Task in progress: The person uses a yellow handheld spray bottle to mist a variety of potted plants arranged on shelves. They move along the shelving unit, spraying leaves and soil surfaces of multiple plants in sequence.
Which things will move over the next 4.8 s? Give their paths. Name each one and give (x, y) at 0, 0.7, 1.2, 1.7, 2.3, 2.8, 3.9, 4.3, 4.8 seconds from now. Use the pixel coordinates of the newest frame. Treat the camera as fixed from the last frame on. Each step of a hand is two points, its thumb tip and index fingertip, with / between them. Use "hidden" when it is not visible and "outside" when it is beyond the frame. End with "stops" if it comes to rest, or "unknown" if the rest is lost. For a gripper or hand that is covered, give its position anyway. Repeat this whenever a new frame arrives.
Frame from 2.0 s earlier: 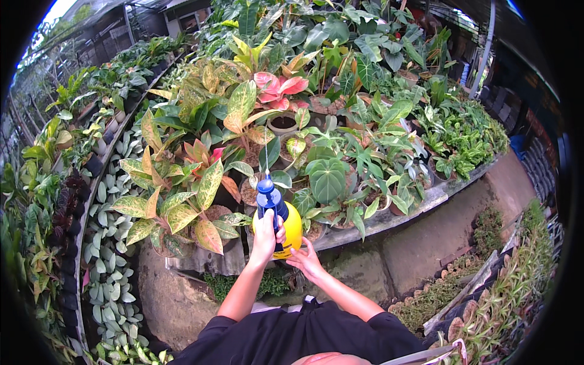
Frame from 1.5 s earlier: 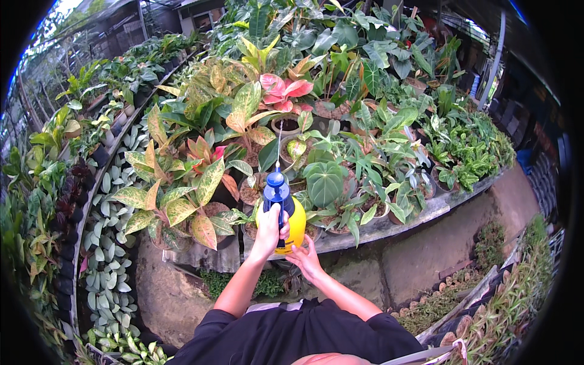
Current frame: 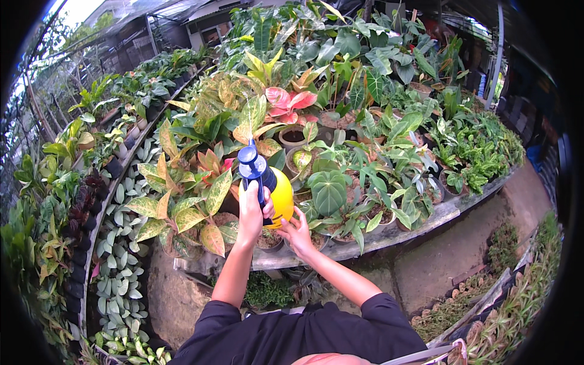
yellow spray bottle with blue pump top: (265, 187) (272, 209) (290, 224) (261, 234) (266, 243) (260, 276) (275, 310) (295, 313) (292, 307)
left hand: (253, 181)/(267, 197) (263, 201)/(276, 216) (281, 216)/(292, 231) (249, 226)/(262, 239) (254, 234)/(267, 248) (245, 263)/(255, 276) (270, 311)/(270, 326) (288, 318)/(288, 332) (283, 310)/(285, 325)
right hand: (285, 219)/(295, 207) (293, 240)/(301, 230) (307, 256)/(316, 246) (285, 263)/(293, 253) (292, 272)/(299, 264) (287, 294)/(291, 295) (293, 332)/(288, 332) (311, 333)/(306, 330) (310, 327)/(311, 323)

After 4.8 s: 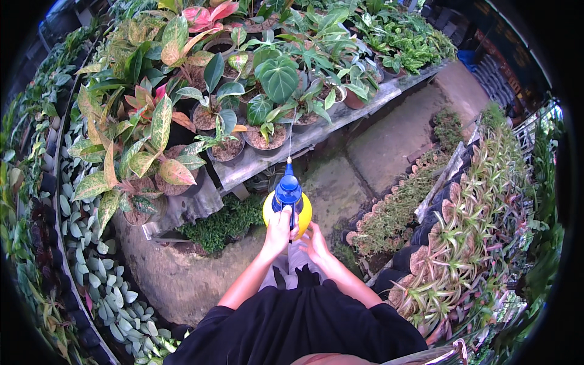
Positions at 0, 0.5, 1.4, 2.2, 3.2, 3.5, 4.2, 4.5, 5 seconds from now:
yellow spray bottle with blue pump top: (287, 205) (289, 222) (285, 245) (302, 227) (350, 163) (349, 146) (334, 152) (335, 152) (332, 145)
left hand: (286, 206)/(296, 222) (290, 221)/(297, 238) (290, 247)/(296, 260) (302, 225)/(310, 240) (344, 155)/(353, 167) (340, 140)/(351, 151) (341, 131)/(351, 142) (343, 131)/(352, 142) (339, 124)/(350, 136)
right hand: (312, 220)/(309, 218) (273, 198)/(290, 200) (276, 225)/(289, 231) (339, 208)/(338, 196) (368, 166)/(365, 157) (350, 164)/(343, 172) (350, 160)/(341, 167) (350, 162)/(340, 168) (350, 158)/(341, 162)

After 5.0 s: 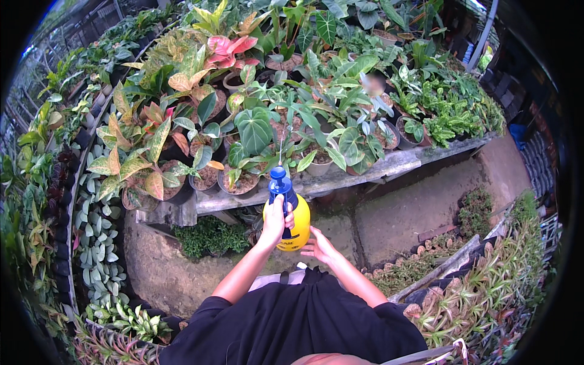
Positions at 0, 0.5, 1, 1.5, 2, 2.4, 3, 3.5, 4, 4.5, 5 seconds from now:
yellow spray bottle with blue pump top: (286, 211) (293, 218) (292, 205) (290, 206) (284, 178) (282, 187) (281, 196) (272, 156) (259, 132) stops
left hand: (279, 195)/(289, 210) (292, 200)/(298, 216) (287, 192)/(296, 208) (287, 192)/(296, 207) (281, 182)/(293, 199) (277, 189)/(289, 205) (277, 197)/(289, 212) (260, 153)/(273, 171) (246, 119)/(256, 136) stops
right hand: (312, 227)/(308, 227) (313, 237)/(308, 239) (318, 222)/(314, 222) (315, 222)/(311, 222) (316, 196)/(311, 192) (311, 203)/(307, 199) (309, 213)/(305, 211) (305, 178)/(302, 176) (292, 157)/(291, 157) stops

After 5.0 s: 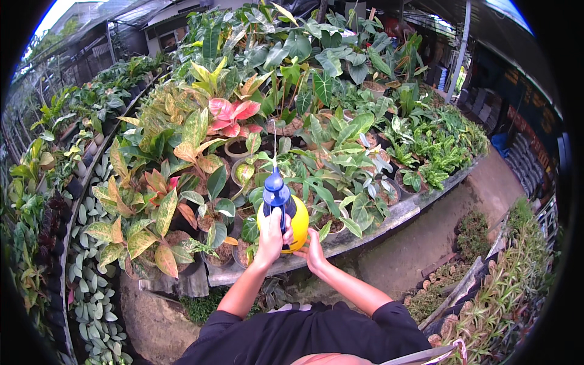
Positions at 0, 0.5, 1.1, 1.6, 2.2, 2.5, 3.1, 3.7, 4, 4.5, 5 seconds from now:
yellow spray bottle with blue pump top: (281, 213) (277, 143) (271, 144) (276, 152) (284, 186) (306, 216) (316, 247) (329, 275) (337, 282) (343, 291) (340, 291)
left hand: (276, 207)/(287, 224) (261, 131)/(273, 150) (256, 132)/(268, 149) (263, 135)/(273, 152) (270, 166)/(280, 183) (298, 194)/(304, 214) (313, 227)/(319, 245) (331, 261)/(335, 277) (333, 267)/(338, 281) (344, 282)/(347, 297) (343, 295)/(346, 308)
right hand: (312, 228)/(307, 229) (306, 158)/(301, 161) (299, 159)/(294, 161) (303, 165)/(298, 169) (311, 196)/(303, 201) (333, 230)/(324, 237) (342, 258)/(332, 266) (349, 285)/(339, 289) (353, 288)/(345, 290) (344, 269)/(349, 261) (341, 275)/(348, 278)

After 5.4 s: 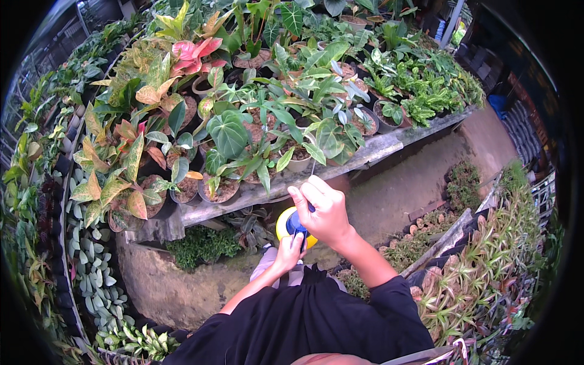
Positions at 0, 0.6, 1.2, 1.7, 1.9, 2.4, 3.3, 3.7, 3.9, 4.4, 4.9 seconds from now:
yellow spray bottle with blue pump top: (297, 225) (286, 237) (303, 235) (321, 231) (326, 229) (344, 215) (377, 168) (392, 157) (396, 162) (417, 152) (415, 153)
left hand: (300, 233)/(304, 248) (284, 232)/(293, 244) (304, 228)/(308, 244) (321, 218)/(324, 235) (328, 218)/(329, 235) (345, 200)/(347, 215) (391, 188)/(384, 183) (392, 171)/(392, 169) (385, 159)/(378, 159) (397, 172)/(391, 172) (407, 178)/(398, 178)
right hand: (294, 191)/(304, 198) (282, 227)/(285, 209) (325, 236)/(329, 227) (341, 244)/(342, 239) (344, 242)/(342, 239) (362, 240)/(359, 237) (388, 174)/(378, 179) (411, 153)/(404, 162) (411, 149)/(409, 160) (420, 143)/(422, 153) (417, 139)/(419, 148)

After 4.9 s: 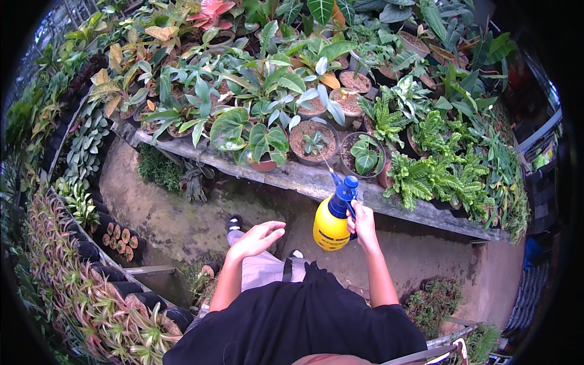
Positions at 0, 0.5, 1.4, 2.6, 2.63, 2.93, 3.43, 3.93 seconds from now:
yellow spray bottle with blue pump top: (335, 216) (342, 224) hidden (337, 230) (337, 230) (344, 222) (351, 222) (353, 215)
left hand: (283, 231)/(283, 224) (282, 235)/(283, 228) (295, 227)/(297, 220) (372, 194)/(371, 186) (370, 195)/(370, 187) (364, 199)/(364, 191) (371, 199)/(373, 193) (342, 193)/(348, 178)

